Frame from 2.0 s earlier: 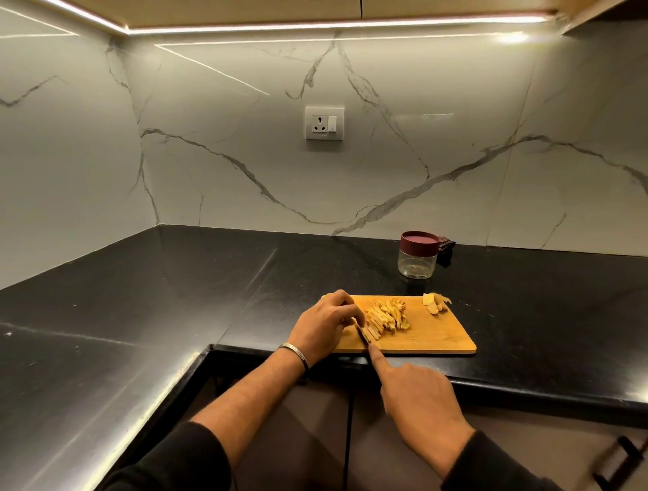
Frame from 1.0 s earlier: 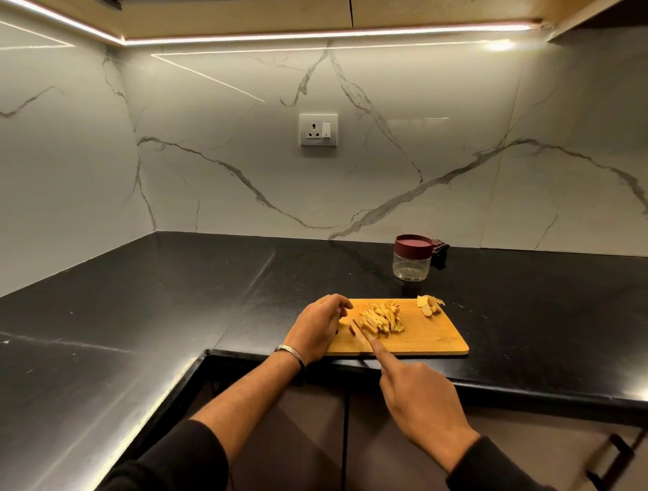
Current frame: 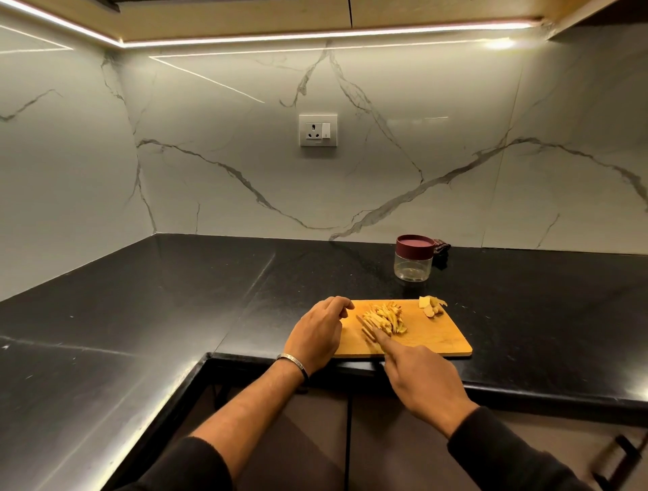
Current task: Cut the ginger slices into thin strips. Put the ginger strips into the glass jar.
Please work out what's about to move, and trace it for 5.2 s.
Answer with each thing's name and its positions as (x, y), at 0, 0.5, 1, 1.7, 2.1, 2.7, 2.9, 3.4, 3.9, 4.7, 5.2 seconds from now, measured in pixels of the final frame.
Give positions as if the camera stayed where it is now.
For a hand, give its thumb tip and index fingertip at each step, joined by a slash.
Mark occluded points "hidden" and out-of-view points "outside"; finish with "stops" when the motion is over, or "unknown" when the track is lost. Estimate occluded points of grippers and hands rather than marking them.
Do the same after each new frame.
green-handled knife: (373, 337) (420, 299) (417, 314) (437, 338) stops
clear glass jar: (412, 266) (412, 266) (412, 266) (412, 266) (412, 266) (412, 266) (412, 266) (412, 266) (412, 266) (407, 263) (366, 252)
maroon jar lid: (415, 245) (415, 245) (415, 245) (415, 245) (415, 245) (415, 245) (415, 245) (415, 245) (415, 245) (409, 242) (383, 245)
left hand: (337, 314)/(351, 303) (337, 314)/(351, 303) (342, 313)/(353, 307) (383, 332)/(376, 303) (370, 305)/(371, 302) (362, 306)/(371, 295) (367, 310)/(376, 302) (374, 334)/(377, 301) (377, 274)/(375, 260) (403, 270)/(392, 243) (376, 267)/(359, 234)
right hand: (381, 346)/(374, 312) (433, 322)/(427, 291) (419, 327)/(418, 306) (383, 334)/(371, 305) (384, 318)/(376, 305) (397, 307)/(387, 290) (391, 311)/(382, 299) (384, 325)/(374, 300) (400, 268)/(400, 254) (393, 245)/(413, 226) (372, 223)/(377, 239)

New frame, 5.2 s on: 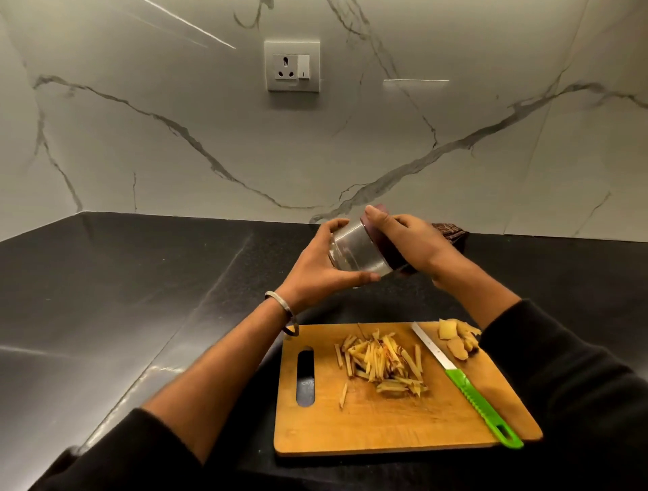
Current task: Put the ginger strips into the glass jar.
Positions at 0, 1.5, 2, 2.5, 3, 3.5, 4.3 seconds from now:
clear glass jar: (359, 251) (356, 280) (355, 280) (355, 277) (352, 282) stops
maroon jar lid: (386, 240) (368, 260) (374, 262) (382, 252) (408, 270) (407, 283) (405, 281)
left hand: (376, 277)/(349, 222) (370, 304)/(360, 234) (369, 303)/(361, 236) (367, 300)/(355, 238) (361, 298)/(343, 241) (353, 266)/(331, 229) (350, 354)/(371, 319)
right hand: (371, 206)/(376, 230) (349, 267)/(360, 204) (357, 262)/(370, 204) (379, 280)/(363, 206) (403, 274)/(421, 253) (402, 279)/(417, 255) (402, 376)/(364, 318)

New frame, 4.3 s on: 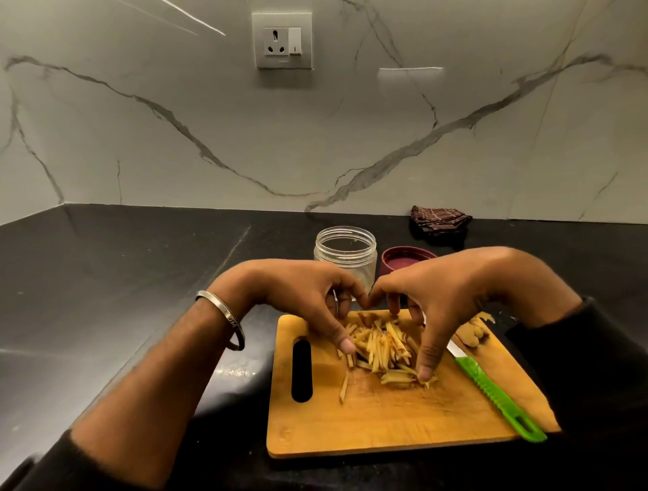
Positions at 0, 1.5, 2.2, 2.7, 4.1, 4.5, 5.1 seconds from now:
bunch of thin ginger strips: (382, 349) (382, 343) (379, 343) (371, 336) (363, 332) (371, 322) (388, 248)
left hand: (350, 343)/(372, 305) (368, 332)/(366, 297) (363, 325)/(367, 289) (358, 318)/(359, 286) (360, 231)/(330, 210) (362, 278)/(335, 222) (362, 282)/(343, 226)
right hand: (409, 366)/(364, 304) (389, 362)/(367, 313) (363, 369)/(356, 308) (365, 350)/(355, 314) (348, 345)/(332, 322) (358, 338)/(342, 325) (382, 252)/(366, 234)

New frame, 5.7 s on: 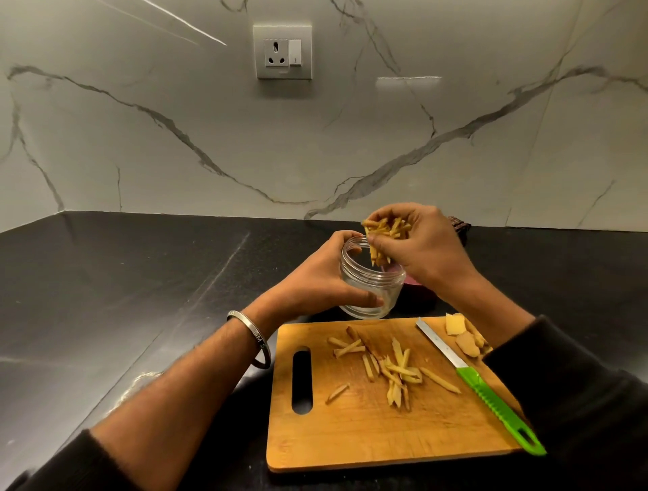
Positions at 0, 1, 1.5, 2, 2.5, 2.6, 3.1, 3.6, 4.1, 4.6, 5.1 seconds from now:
clear glass jar: (371, 280) (374, 283) (372, 282) (363, 281) (357, 279) stops
bunch of thin ginger strips: (386, 240) (378, 290) (373, 302) (365, 298) stops
left hand: (377, 301)/(364, 236) (377, 304)/(373, 238) (380, 302)/(366, 240) (373, 297)/(353, 241) (372, 295)/(349, 239) (371, 295)/(349, 240) (374, 296)/(350, 237) (374, 294)/(351, 238) (373, 295)/(350, 239) (373, 295)/(351, 238) (371, 294)/(355, 242)
right hand: (368, 236)/(368, 219) (359, 261)/(349, 246) (368, 226)/(359, 224) (366, 230)/(364, 235) (332, 376)/(314, 329) (336, 381)/(318, 342) (344, 369)/(335, 359) (376, 385)/(354, 359) (382, 375)/(362, 361) (385, 308)/(373, 299) (363, 254)/(344, 255)

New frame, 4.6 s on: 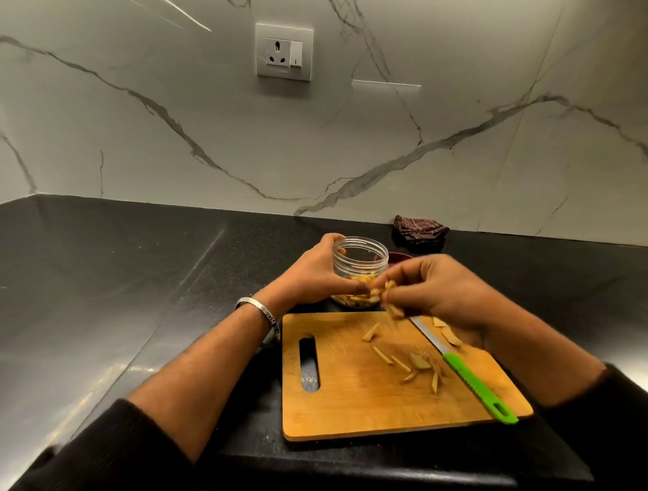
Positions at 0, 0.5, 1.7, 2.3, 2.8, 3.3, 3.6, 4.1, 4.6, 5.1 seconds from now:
maroon jar lid: (400, 259) (400, 259) (400, 259) (400, 259) (400, 259) (400, 259) (400, 259) (402, 263) (403, 266) (422, 216)
right hand: (384, 299)/(372, 291) (360, 251)/(342, 251) (381, 354)/(370, 330) (369, 353)/(359, 347) (377, 336)/(369, 331) (366, 228)/(361, 223) (368, 232)/(352, 231) (351, 241)/(355, 264) (397, 285)/(394, 241) (408, 217)/(427, 185)

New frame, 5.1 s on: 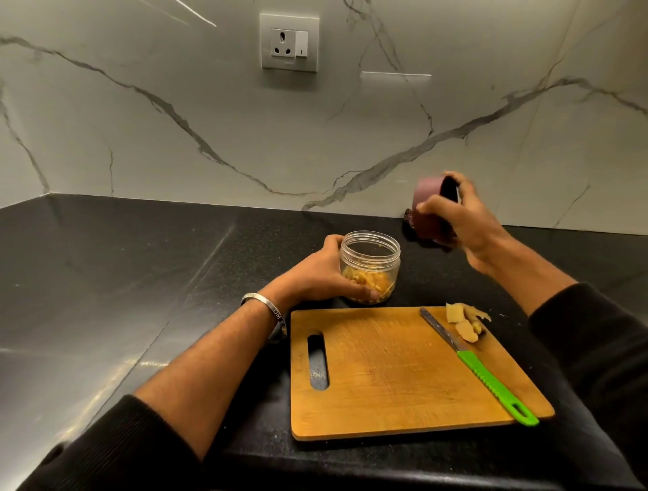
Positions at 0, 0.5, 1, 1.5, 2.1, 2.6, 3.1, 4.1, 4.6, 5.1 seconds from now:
clear glass jar: (369, 269) (369, 273) (370, 274) (370, 268) (374, 246) (361, 251) (363, 255) (361, 255) (366, 260) (369, 261)
maroon jar lid: (434, 208) (374, 229) (371, 241) (380, 232) (411, 213) (403, 237) (401, 249) (398, 246) (403, 255) (405, 248)
bunch of thin ginger strips: (369, 284) (369, 285) (373, 287) (368, 274) (368, 259) (357, 262) (358, 269) (356, 266) (362, 272) (365, 273)
left hand: (374, 292)/(351, 239) (371, 294)/(354, 241) (374, 297)/(359, 243) (374, 287)/(362, 235) (379, 231)/(375, 220) (375, 232)/(372, 231) (374, 238)/(375, 230) (372, 237)/(365, 237) (378, 242)/(369, 240) (375, 234)/(376, 250)
right hand: (419, 209)/(439, 176) (362, 254)/(388, 227) (355, 275)/(366, 212) (363, 254)/(380, 203) (386, 227)/(409, 186) (397, 256)/(396, 207) (403, 233)/(398, 201) (403, 259)/(394, 203) (423, 216)/(404, 225) (400, 247)/(394, 210)

